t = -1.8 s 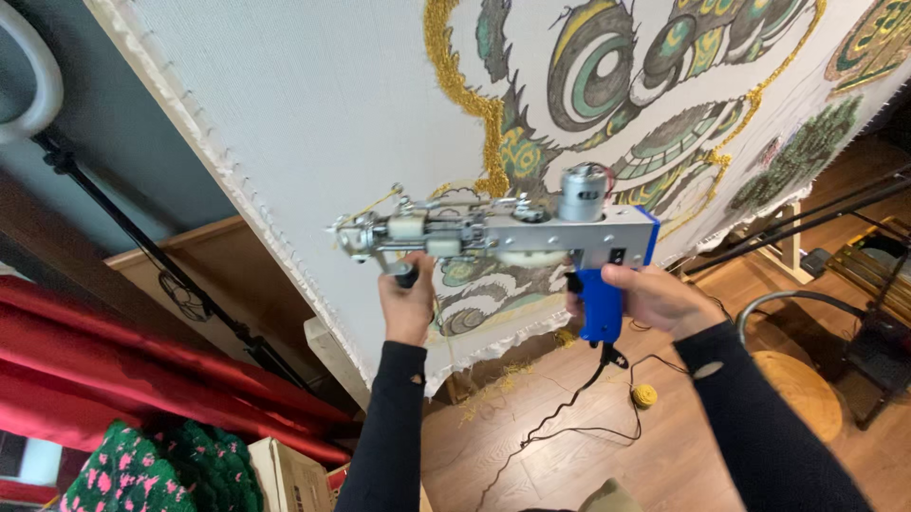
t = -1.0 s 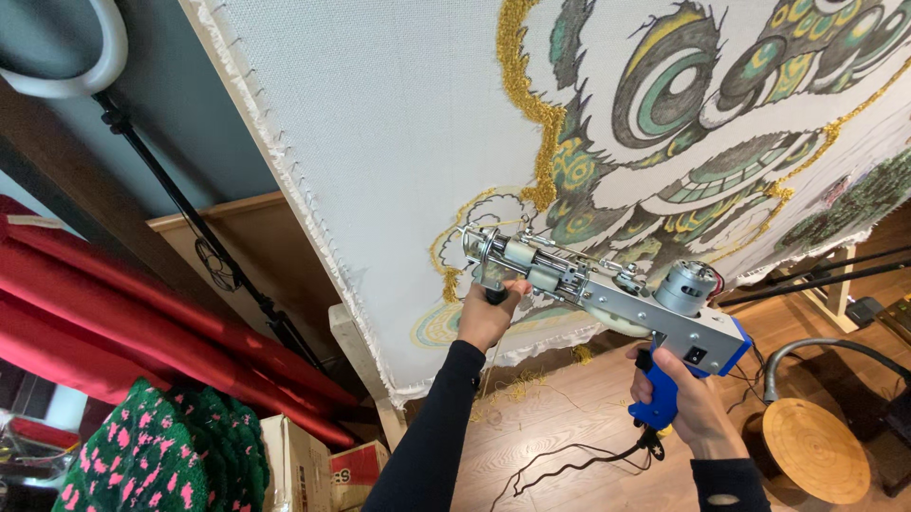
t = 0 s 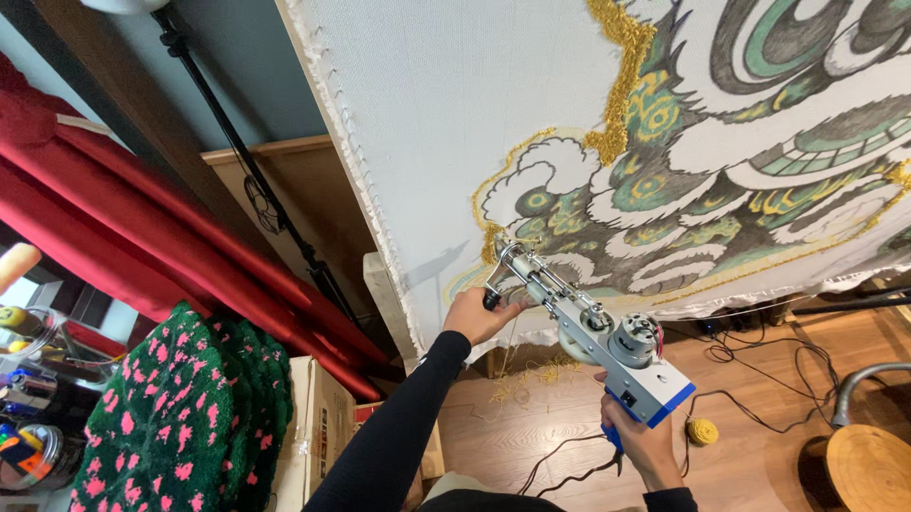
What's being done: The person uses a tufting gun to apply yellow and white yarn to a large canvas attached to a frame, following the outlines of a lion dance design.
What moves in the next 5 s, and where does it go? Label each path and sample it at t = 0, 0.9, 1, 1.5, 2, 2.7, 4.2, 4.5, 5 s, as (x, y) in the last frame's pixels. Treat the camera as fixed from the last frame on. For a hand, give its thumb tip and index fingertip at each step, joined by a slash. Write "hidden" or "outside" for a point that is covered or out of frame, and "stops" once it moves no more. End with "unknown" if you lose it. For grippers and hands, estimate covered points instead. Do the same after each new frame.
silver and blue tufting gun: (592, 327) (582, 319) (579, 313) (548, 300) (543, 293) (541, 287) (539, 279) stops
left hand: (524, 307)/(494, 318) (514, 295)/(485, 309) (508, 290)/(478, 303) (471, 268)/(453, 271) (467, 262)/(451, 265) (463, 258)/(446, 262) (450, 249)/(434, 249) stops
right hand: (606, 400)/(601, 381) (593, 381)/(588, 359) (587, 375)/(587, 356) (577, 355)/(585, 321) (575, 348)/(583, 320) (563, 343)/(574, 320) (557, 340)/(562, 331) stops

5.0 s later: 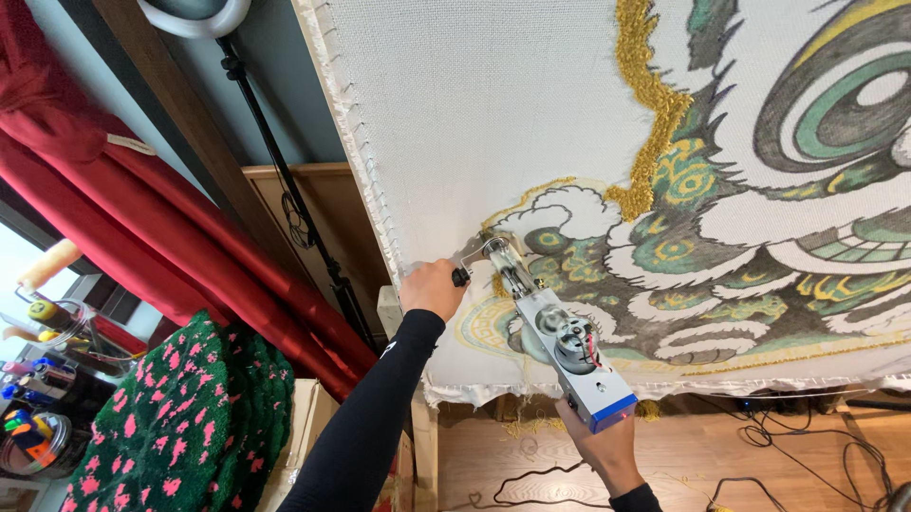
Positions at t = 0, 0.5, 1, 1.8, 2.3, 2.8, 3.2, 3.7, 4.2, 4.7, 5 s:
silver and blue tufting gun: (552, 327) (553, 324) (555, 324) (568, 333) (571, 334) (575, 333) (582, 335) (629, 358) (660, 375) (635, 374) (631, 370)
left hand: (468, 281)/(452, 279) (467, 278)/(446, 277) (467, 274)/(447, 273) (470, 276)/(454, 273) (473, 274)/(456, 271) (478, 269)/(458, 270) (481, 268)/(461, 268) (552, 323)/(552, 298) (578, 342)/(574, 329) (549, 353)/(542, 354) (541, 354)/(539, 359)
right hand: (560, 399)/(566, 389) (559, 398)/(567, 384) (560, 397)/(566, 380) (559, 396)/(556, 391) (557, 396)/(557, 389) (561, 394)/(559, 387) (565, 397)/(562, 381) (650, 443)/(635, 415) (686, 463)/(670, 443) (647, 443)/(635, 433) (640, 437)/(628, 425)

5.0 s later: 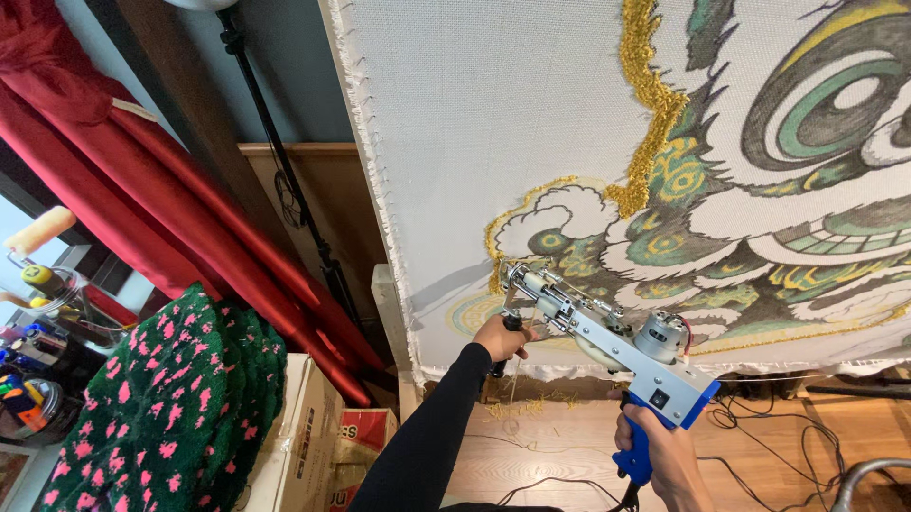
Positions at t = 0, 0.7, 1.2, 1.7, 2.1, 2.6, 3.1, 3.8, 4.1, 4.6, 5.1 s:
silver and blue tufting gun: (619, 348) (573, 320) (560, 317) (557, 316) (555, 317) (552, 312) (553, 312) (556, 309) (560, 310) (567, 312) (632, 336)
left hand: (534, 335)/(532, 340) (509, 296)/(484, 306) (479, 279)/(467, 280) (477, 279)/(467, 281) (475, 274)/(457, 270) (472, 270)/(458, 273) (468, 265)/(453, 266) (467, 260)/(451, 261) (469, 255)/(452, 260) (482, 261)/(463, 266) (551, 303)/(551, 306)
right hand: (628, 410)/(617, 399) (581, 380)/(589, 357) (570, 379)/(587, 355) (566, 380)/(581, 369) (560, 379)/(568, 373) (559, 377)/(567, 366) (555, 371)/(565, 356) (554, 372)/(562, 359) (554, 371)/(560, 360) (564, 376)/(565, 355) (658, 416)/(644, 379)

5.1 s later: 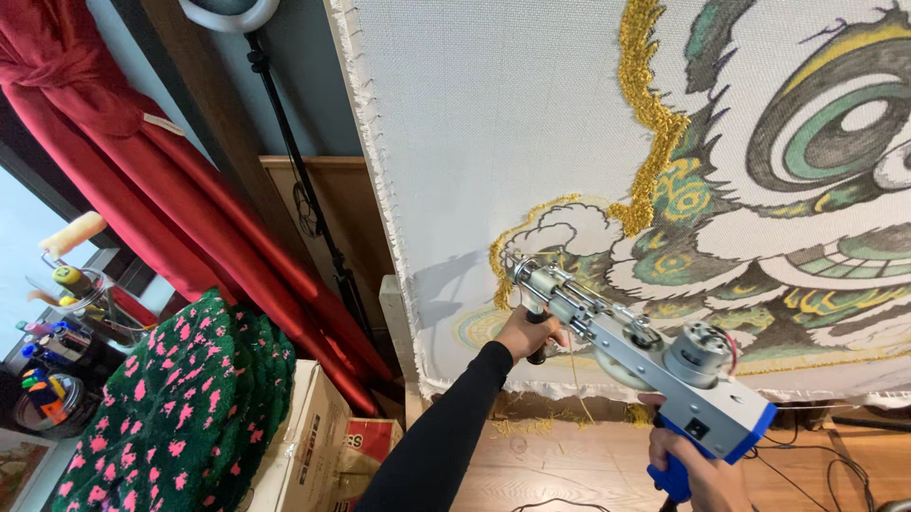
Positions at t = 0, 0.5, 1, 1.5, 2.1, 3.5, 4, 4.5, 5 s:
silver and blue tufting gun: (638, 357) (632, 374) (617, 365) (581, 341) (565, 334) stops
left hand: (559, 321)/(559, 324) (556, 341)/(556, 343) (546, 336)/(548, 336) (520, 311)/(503, 320) (498, 294)/(481, 301) (487, 279)/(470, 282) (484, 272)/(469, 271) (481, 269)/(463, 263) (479, 268)/(461, 261)
right hand: (661, 438)/(648, 400) (653, 445)/(652, 431) (628, 426)/(621, 410) (588, 396)/(599, 375) (573, 399)/(581, 389) (560, 389)/(569, 367) (555, 389)/(557, 383) stops

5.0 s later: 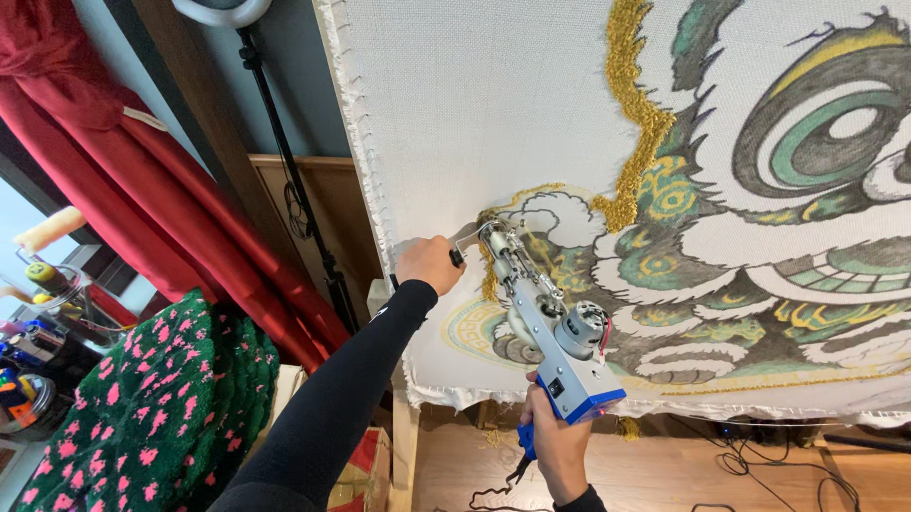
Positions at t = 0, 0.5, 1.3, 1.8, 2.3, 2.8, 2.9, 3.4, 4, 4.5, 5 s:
silver and blue tufting gun: (548, 326) (554, 326) (581, 331) (691, 359) (759, 324) (563, 233) (505, 243) (454, 337) (381, 413) (463, 374) (561, 363)
yellow yarn strand: (470, 322) (470, 322) (470, 322) (470, 322) (470, 322) (832, 481) outside outside (555, 29) (764, 244) (812, 311)
left hand: (463, 265)/(445, 258) (464, 260)/(446, 254) (499, 282)/(481, 284) (589, 321)/(591, 321) (618, 302)/(617, 297) (456, 284)/(456, 282) (424, 301)/(427, 303) (392, 384)/(392, 385) (304, 461)/(302, 461) (384, 388)/(370, 370) (474, 364)/(468, 344)
right hand: (533, 389)/(533, 377) (539, 388)/(538, 380) (575, 400)/(571, 377) (727, 455)/(687, 419) (777, 391)/(708, 342) (827, 482)/(874, 508) outside outside outside (815, 206)/(873, 236) (836, 335)/(824, 301)

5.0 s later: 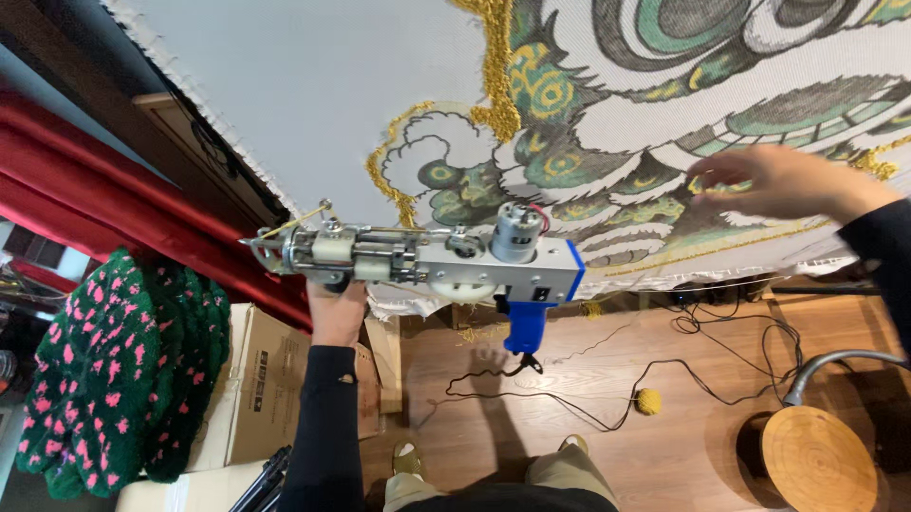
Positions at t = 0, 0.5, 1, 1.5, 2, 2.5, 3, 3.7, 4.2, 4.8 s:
silver and blue tufting gun: (448, 263) (544, 243) (596, 251) (574, 263) (541, 293) (544, 297) (495, 296) (473, 295) (470, 288) (436, 267)
yellow yarn strand: (697, 186) (462, 318) stops
left hand: (363, 273)/(354, 255) (456, 272)/(452, 275) (499, 268)/(495, 266) (464, 271)/(467, 273) (447, 290)/(439, 301) (451, 289)/(443, 295) (424, 266)/(401, 277) (408, 265)/(389, 270) (409, 261)/(393, 269) (372, 235)/(359, 237)
right hand: (692, 206)/(693, 175) (642, 287)/(617, 271) (656, 289)/(627, 293) (625, 317)/(600, 317) (585, 358)/(564, 360) (578, 374)/(552, 369) (495, 350)/(500, 345) (468, 346)/(472, 334) (464, 339)/(469, 330) (422, 315)/(437, 301)

